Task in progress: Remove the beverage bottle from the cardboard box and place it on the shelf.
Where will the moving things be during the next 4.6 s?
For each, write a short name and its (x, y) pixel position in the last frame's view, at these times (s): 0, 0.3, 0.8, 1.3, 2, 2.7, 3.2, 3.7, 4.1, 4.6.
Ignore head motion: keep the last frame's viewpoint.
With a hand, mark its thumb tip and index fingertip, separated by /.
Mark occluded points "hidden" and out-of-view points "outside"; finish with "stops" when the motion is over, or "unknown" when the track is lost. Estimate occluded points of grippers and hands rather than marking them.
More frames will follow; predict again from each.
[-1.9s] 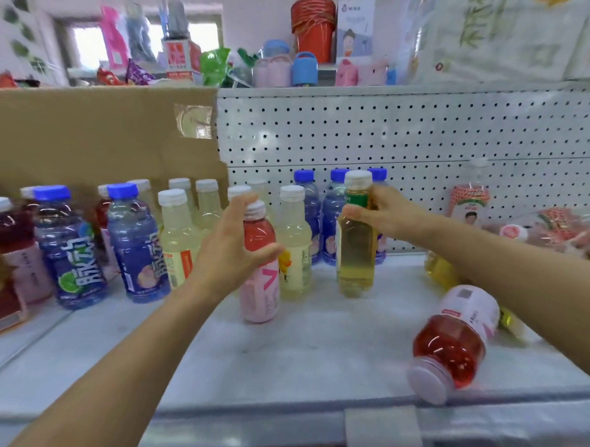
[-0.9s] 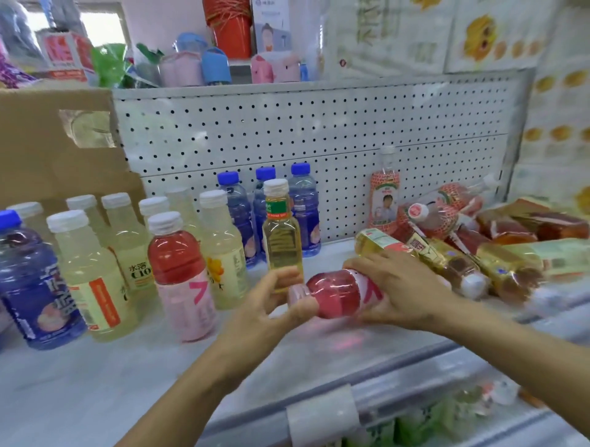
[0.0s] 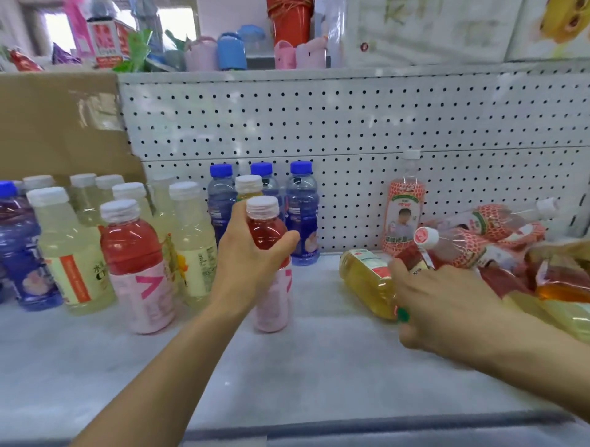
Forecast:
yellow tea bottle with green neck band: (372, 281) (343, 250) (322, 234) stops
gold and red energy drink bottle: (417, 261) (417, 261) (417, 261) (449, 307) (375, 225) (375, 208) stops
pink patterned lychee soda bottle: (470, 251) (470, 251) (470, 251) (466, 220) (501, 220) (445, 225) (447, 221) (461, 220) (472, 219) (551, 202)
pink patterned lychee soda bottle: (493, 221) (493, 221) (493, 221) (493, 221) (493, 221) (478, 227) (454, 205) stops
pink patterned lychee soda bottle: (521, 236) (521, 236) (521, 236) (521, 236) (521, 236) (521, 236) (521, 236) (496, 226) (500, 209) (517, 189)
gold and red energy drink bottle: (516, 293) (516, 293) (516, 293) (516, 293) (516, 293) (516, 293) (516, 293) (516, 293) (516, 293) (533, 339)
left hand: (296, 232)/(267, 206) (295, 232)/(271, 211) (289, 238)/(244, 182) (425, 324)/(475, 285) (387, 216)/(357, 206) (444, 222)/(418, 195) (434, 222)/(410, 190) (433, 222)/(409, 193) (433, 220)/(409, 191) (471, 324)/(559, 289)
right hand: (400, 314)/(395, 278) (358, 217)/(365, 201) (356, 198)/(338, 158) (444, 211)/(471, 208) (486, 168)/(482, 177) (496, 217)/(501, 202) (458, 170)/(457, 144) (476, 229)/(464, 218) (496, 163)/(496, 163) (567, 224)/(554, 218)

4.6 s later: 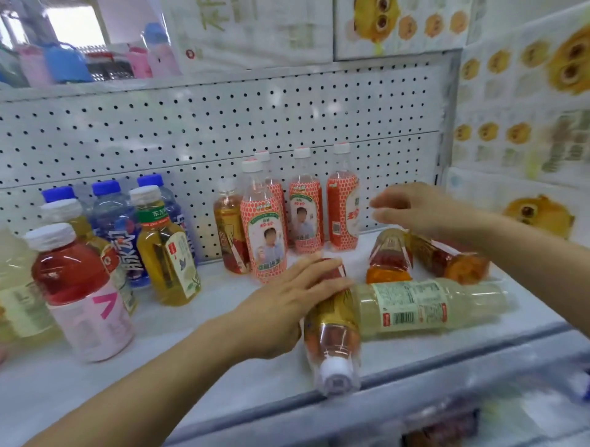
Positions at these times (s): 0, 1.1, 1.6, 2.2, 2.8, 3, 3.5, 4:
gold and red energy drink bottle: (332, 323) (247, 281) (244, 274) stops
pale lemon C100 bottle: (424, 305) (321, 268) (290, 266) stops
gold and red energy drink bottle: (390, 257) (390, 257) (390, 257) (389, 270) (362, 239) stops
gold and red energy drink bottle: (447, 258) (447, 258) (447, 258) (450, 257) (427, 215) (415, 231) stops
pale lemon C100 bottle: hidden hidden hidden (505, 219) (505, 219) (505, 219) (474, 233) (470, 201)
left hand: (298, 316)/(353, 273) (266, 281)/(249, 260) (297, 298)/(274, 268) (419, 258)/(403, 251) (389, 240)/(346, 213) stops
right hand: (368, 212)/(365, 206) (302, 233)/(304, 206) (388, 206)/(389, 193) (425, 257)/(432, 254) (419, 233)/(425, 203) (408, 252)/(417, 221) (470, 259)/(467, 219) (449, 163)/(462, 168)

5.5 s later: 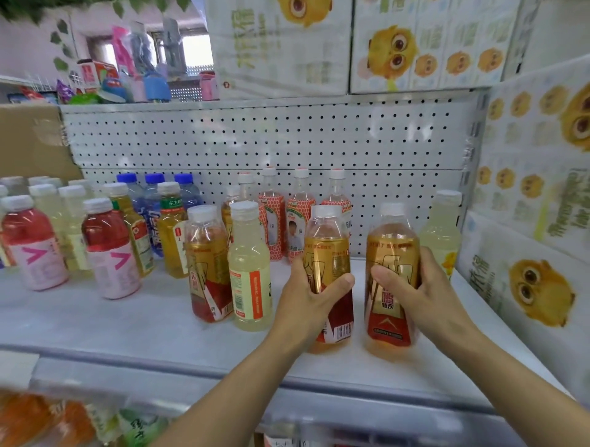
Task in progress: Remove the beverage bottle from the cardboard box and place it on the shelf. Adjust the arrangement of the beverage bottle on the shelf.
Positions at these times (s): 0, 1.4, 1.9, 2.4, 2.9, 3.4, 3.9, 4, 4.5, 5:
gold and red energy drink bottle: (327, 278) outside outside outside outside outside outside outside outside outside
gold and red energy drink bottle: (392, 277) outside outside outside outside outside outside outside outside outside
left hand: (352, 274)/(323, 252) outside outside outside outside outside outside outside outside outside
right hand: (378, 268)/(390, 250) outside outside outside outside outside outside outside outside outside

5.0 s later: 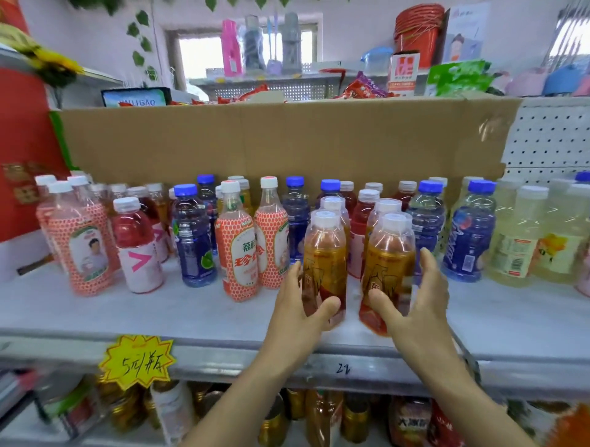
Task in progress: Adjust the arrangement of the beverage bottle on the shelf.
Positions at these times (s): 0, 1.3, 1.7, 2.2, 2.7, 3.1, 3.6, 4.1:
pink patterned lychee soda bottle: (51, 217) (40, 223) (26, 230) outside (9, 349) outside outside outside
pink patterned lychee soda bottle: (80, 241) (66, 238) (53, 240) outside (69, 360) hidden hidden outside
left hand: (343, 293)/(312, 254) (73, 227)/(56, 217) (61, 233)/(53, 219) outside/(6, 237) (93, 322)/(120, 292) outside/(301, 409) outside outside
right hand: (369, 291)/(420, 246) (55, 260)/(93, 232) (49, 260)/(89, 237) (20, 266)/(68, 246) (129, 353)/(197, 315) outside outside outside

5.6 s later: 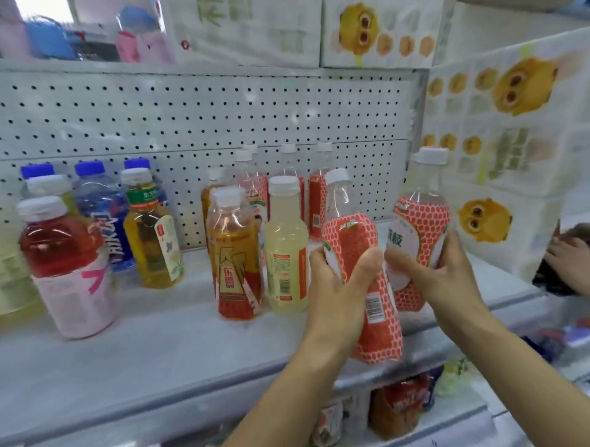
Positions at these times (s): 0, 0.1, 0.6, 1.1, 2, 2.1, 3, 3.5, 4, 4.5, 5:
red drink bottle with pink label: (66, 269) (66, 269) (66, 269) (66, 269) (66, 269) (66, 269) (66, 269) (66, 269) (66, 269) (66, 269) (47, 299)
pale lemon C100 bottle: (287, 247) (287, 247) (287, 247) (287, 247) (303, 252) (305, 259) outside outside outside outside outside
pale lemon C100 bottle: hidden hidden (418, 201) (418, 201) (390, 243) (390, 247) outside outside outside outside outside
pink patterned lychee soda bottle: (360, 269) (370, 252) (321, 208) (320, 213) (320, 213) (320, 213) hidden hidden hidden hidden hidden
pink patterned lychee soda bottle: (417, 230) (417, 223) (392, 194) (398, 191) (398, 191) (398, 191) hidden hidden hidden hidden hidden
left hand: (388, 250)/(353, 235) (395, 232)/(358, 220) (348, 219)/(304, 202) (372, 249)/(341, 211) (337, 258)/(306, 237) (341, 255)/(307, 244) outside outside outside outside outside
right hand: (388, 250)/(414, 221) (387, 242)/(408, 216) (342, 226)/(364, 207) (414, 206)/(440, 182) (371, 264)/(371, 229) (374, 264)/(369, 226) outside outside outside outside outside

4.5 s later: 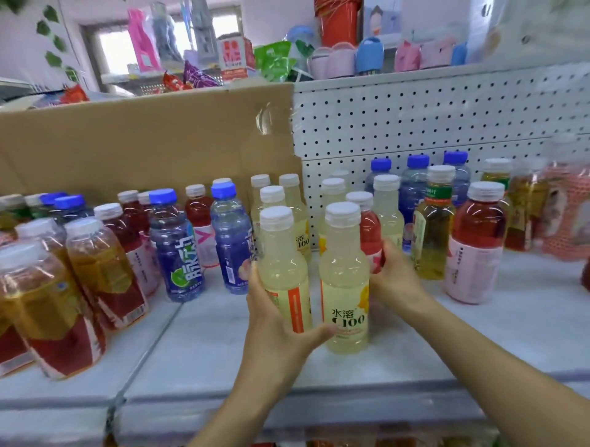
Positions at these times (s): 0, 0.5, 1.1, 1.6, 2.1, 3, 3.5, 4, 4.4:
red drink bottle with pink label: (368, 240) (489, 234) (489, 234) (516, 259) (589, 295) outside outside outside outside
red drink bottle with pink label: (477, 243) (448, 267) (438, 271) (427, 273) (414, 292) outside outside outside outside
pale lemon C100 bottle: (284, 277) (301, 259) (289, 257) (289, 257) (289, 257) (289, 257) (289, 257) hidden hidden
left hand: (346, 333)/(268, 254) (329, 295)/(292, 244) (502, 314)/(432, 251) (492, 291)/(445, 260) (513, 308)/(440, 267) outside outside outside outside
right hand: (342, 269)/(358, 249) (416, 290)/(442, 256) (467, 249)/(503, 221) (478, 266)/(490, 237) (535, 307)/(530, 263) outside outside outside outside

